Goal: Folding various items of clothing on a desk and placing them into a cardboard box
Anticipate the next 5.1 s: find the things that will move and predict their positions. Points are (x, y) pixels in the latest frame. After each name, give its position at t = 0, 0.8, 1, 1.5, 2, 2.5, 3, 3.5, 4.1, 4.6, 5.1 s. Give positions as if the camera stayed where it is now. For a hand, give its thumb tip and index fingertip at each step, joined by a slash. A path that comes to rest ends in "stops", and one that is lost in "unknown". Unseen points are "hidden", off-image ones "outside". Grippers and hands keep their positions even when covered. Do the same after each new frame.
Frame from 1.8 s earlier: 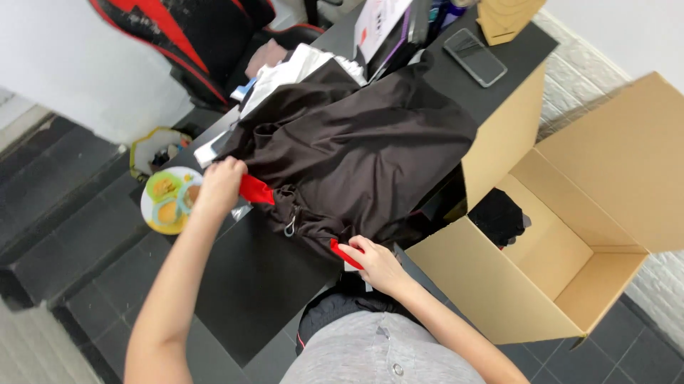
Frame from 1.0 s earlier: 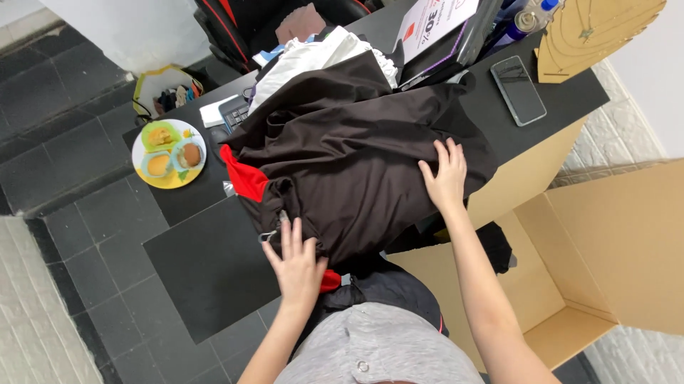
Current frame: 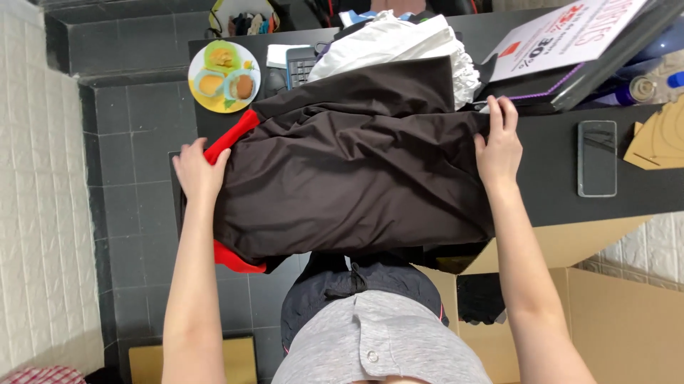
black zip jacket with red shoulders: (347, 176) (339, 168) (335, 166) (341, 168) (335, 169) (340, 173) (345, 176) (342, 192) (330, 197) (337, 156) (336, 154)
left hand: (224, 149)/(203, 141) (189, 122)/(188, 119) (218, 142)/(191, 120) (220, 255)/(201, 260) (235, 259)/(226, 259) (198, 266)/(207, 272) (260, 276)/(251, 268) (272, 333)/(258, 321) (185, 303)/(176, 281) (200, 178)/(183, 168) (230, 253)/(216, 261)
right hand: (480, 136)/(488, 103) (491, 89)/(487, 72) (437, 121)/(442, 93) (479, 223)/(497, 225) (462, 238)/(477, 221) (474, 252)/(474, 250) (478, 267)/(479, 262) (491, 280)/(492, 268) (519, 251)/(518, 249) (492, 158)/(495, 155) (415, 215)/(410, 214)

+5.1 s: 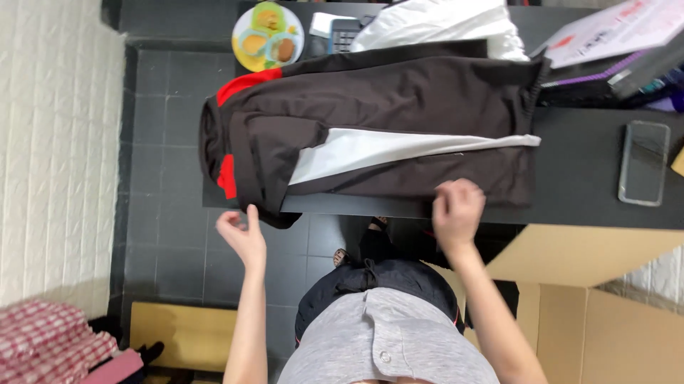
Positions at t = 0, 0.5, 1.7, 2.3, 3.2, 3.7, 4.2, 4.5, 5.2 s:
black zip jacket with red shoulders: (369, 128) (370, 139) (371, 133) (377, 140) (369, 148) (370, 147) (374, 153) (373, 141) (372, 169)
left hand: (252, 207)/(237, 213) (295, 220)/(295, 213) (260, 146)/(259, 151) (247, 193)/(236, 197) (259, 209)/(269, 184) (297, 102)/(283, 86) (298, 76)/(294, 78) (296, 67)/(289, 62) (241, 136)/(239, 133)
right hand: (443, 194)/(438, 191) (314, 258)/(312, 229) (540, 165)/(550, 156) (539, 162)/(562, 150) (489, 219)/(475, 196) (463, 120)/(463, 111) (461, 103)/(464, 85) (477, 107)/(479, 93) (520, 166)/(509, 158)

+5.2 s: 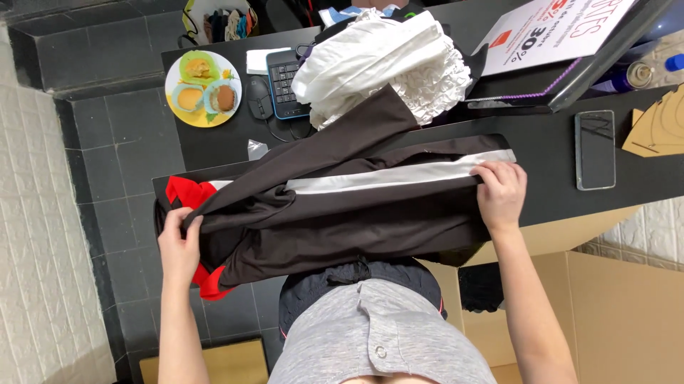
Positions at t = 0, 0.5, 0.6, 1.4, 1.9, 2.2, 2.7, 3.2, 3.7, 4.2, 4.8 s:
black zip jacket with red shoulders: (342, 208) (337, 207) (337, 211) (337, 223) (340, 223) (339, 218) (338, 208) (336, 210) (346, 203) (320, 206) (324, 208)
left hand: (198, 217)/(196, 213) (225, 245)/(224, 235) (216, 250)/(219, 240) (208, 262)/(211, 255) (199, 229)/(205, 237) (199, 197)/(198, 215) (220, 189)/(215, 186) (305, 234)/(295, 193) (340, 242)/(336, 198) (372, 174)/(370, 164) (257, 208)/(234, 193)
right hand: (484, 178)/(472, 173) (406, 138)/(399, 124) (382, 127)/(356, 113) (473, 202)/(484, 200) (493, 233)/(507, 231) (503, 168)/(506, 165) (490, 146)/(509, 130) (464, 177)/(508, 170) (484, 170)/(506, 172) (369, 215)/(380, 187) (342, 214)/(347, 176)

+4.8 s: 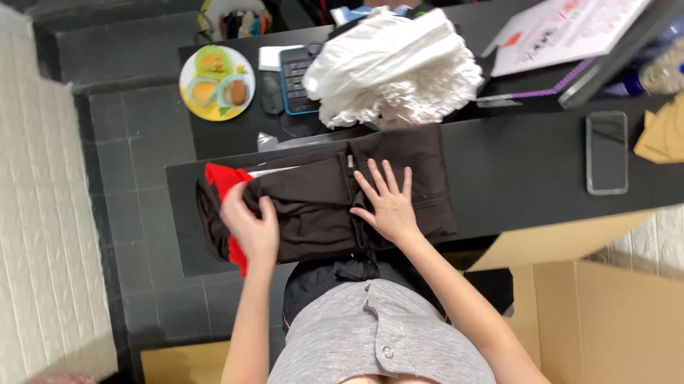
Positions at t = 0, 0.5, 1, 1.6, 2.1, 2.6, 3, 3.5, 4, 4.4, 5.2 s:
black zip jacket with red shoulders: (331, 203) (333, 202) (353, 199) (400, 187) (403, 189) (427, 192) (432, 194) (427, 188) (432, 183) (430, 198) (458, 357)
left hand: (266, 200)/(244, 184) (217, 221)/(218, 226) (328, 192)/(330, 172) (435, 182)/(442, 154) (396, 183)/(390, 148) (392, 192)/(387, 187) (399, 202)/(384, 192) (377, 175)/(369, 181) (412, 130)/(402, 124) (423, 204)/(389, 168) (465, 344)/(445, 310)
right hand: (349, 211)/(355, 172) (350, 209)/(354, 171) (373, 201)/(376, 170) (444, 208)/(459, 188) (407, 224)/(401, 202) (451, 207)/(468, 210) (487, 214)/(480, 217) (478, 218)/(473, 220) (493, 192)/(501, 193) (444, 215)/(463, 220) outside/(461, 380)

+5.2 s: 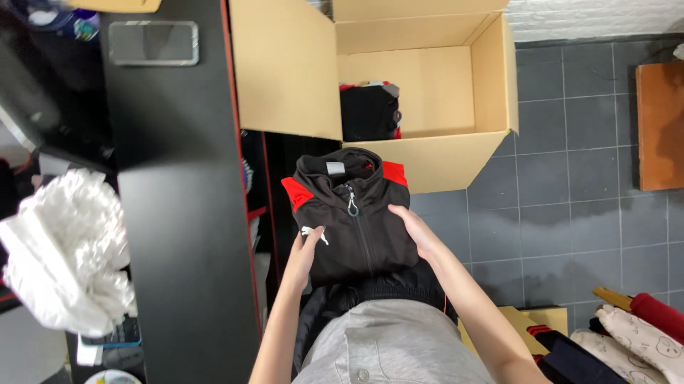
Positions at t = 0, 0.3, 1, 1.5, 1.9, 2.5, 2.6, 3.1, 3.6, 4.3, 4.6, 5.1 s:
black zip jacket with red shoulders: (353, 219) (411, 151) (438, 92) (418, 102) (418, 99) stops
white ruffled top: (69, 251) (69, 251) (69, 251) (69, 251) (69, 251) (69, 251) (69, 251) (69, 251) (69, 251) (69, 251) (90, 237) (21, 327)
left hand: (325, 222)/(312, 221) (378, 152)/(369, 154) (417, 100)/(406, 101) (409, 119)/(400, 111) (389, 112)/(382, 88) (377, 137)/(371, 124) (374, 143)/(369, 131) (293, 267)/(285, 256) (266, 366)/outside (259, 371)/outside (255, 369)/outside (112, 348)/outside
right hand: (380, 202)/(388, 207) (450, 128)/(449, 147) (466, 82)/(465, 90) (437, 102)/(439, 106) (423, 94)/(440, 96) (411, 112)/(417, 110) (403, 114)/(404, 113) (346, 152)/(343, 155) (252, 242)/(252, 243) (114, 276)/(49, 291) (93, 262)/(56, 284) (16, 297)/outside

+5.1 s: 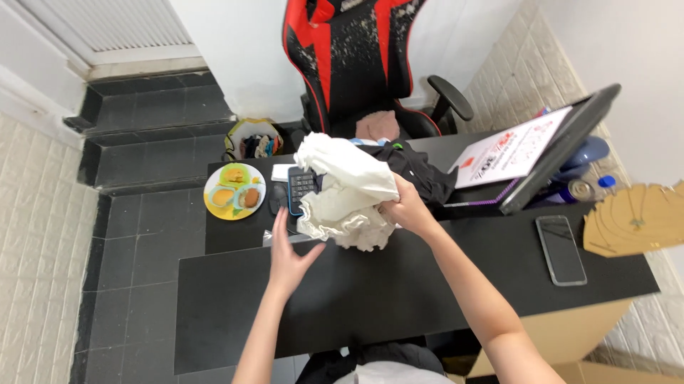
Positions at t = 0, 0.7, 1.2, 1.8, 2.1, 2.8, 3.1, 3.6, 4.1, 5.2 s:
white ruffled top: (347, 194) (386, 264) (334, 312) (339, 323) (378, 319) (432, 294) (476, 297) (407, 278) (381, 278) (384, 267)
left hand: (321, 250)/(286, 213) (327, 247)/(334, 229) (284, 294)/(260, 280) (330, 256)/(331, 242) (333, 192)/(337, 188) (388, 143)/(387, 111) (408, 118)/(413, 93) (326, 133)/(324, 126) (294, 297)/(307, 272) (322, 383)/(324, 370)
right hand: (377, 200)/(368, 176) (461, 296)/(471, 282) (409, 346)/(435, 320) (436, 369)/(437, 350) outside outside outside outside/(354, 374) outside/(314, 370) (451, 337)/(440, 336)

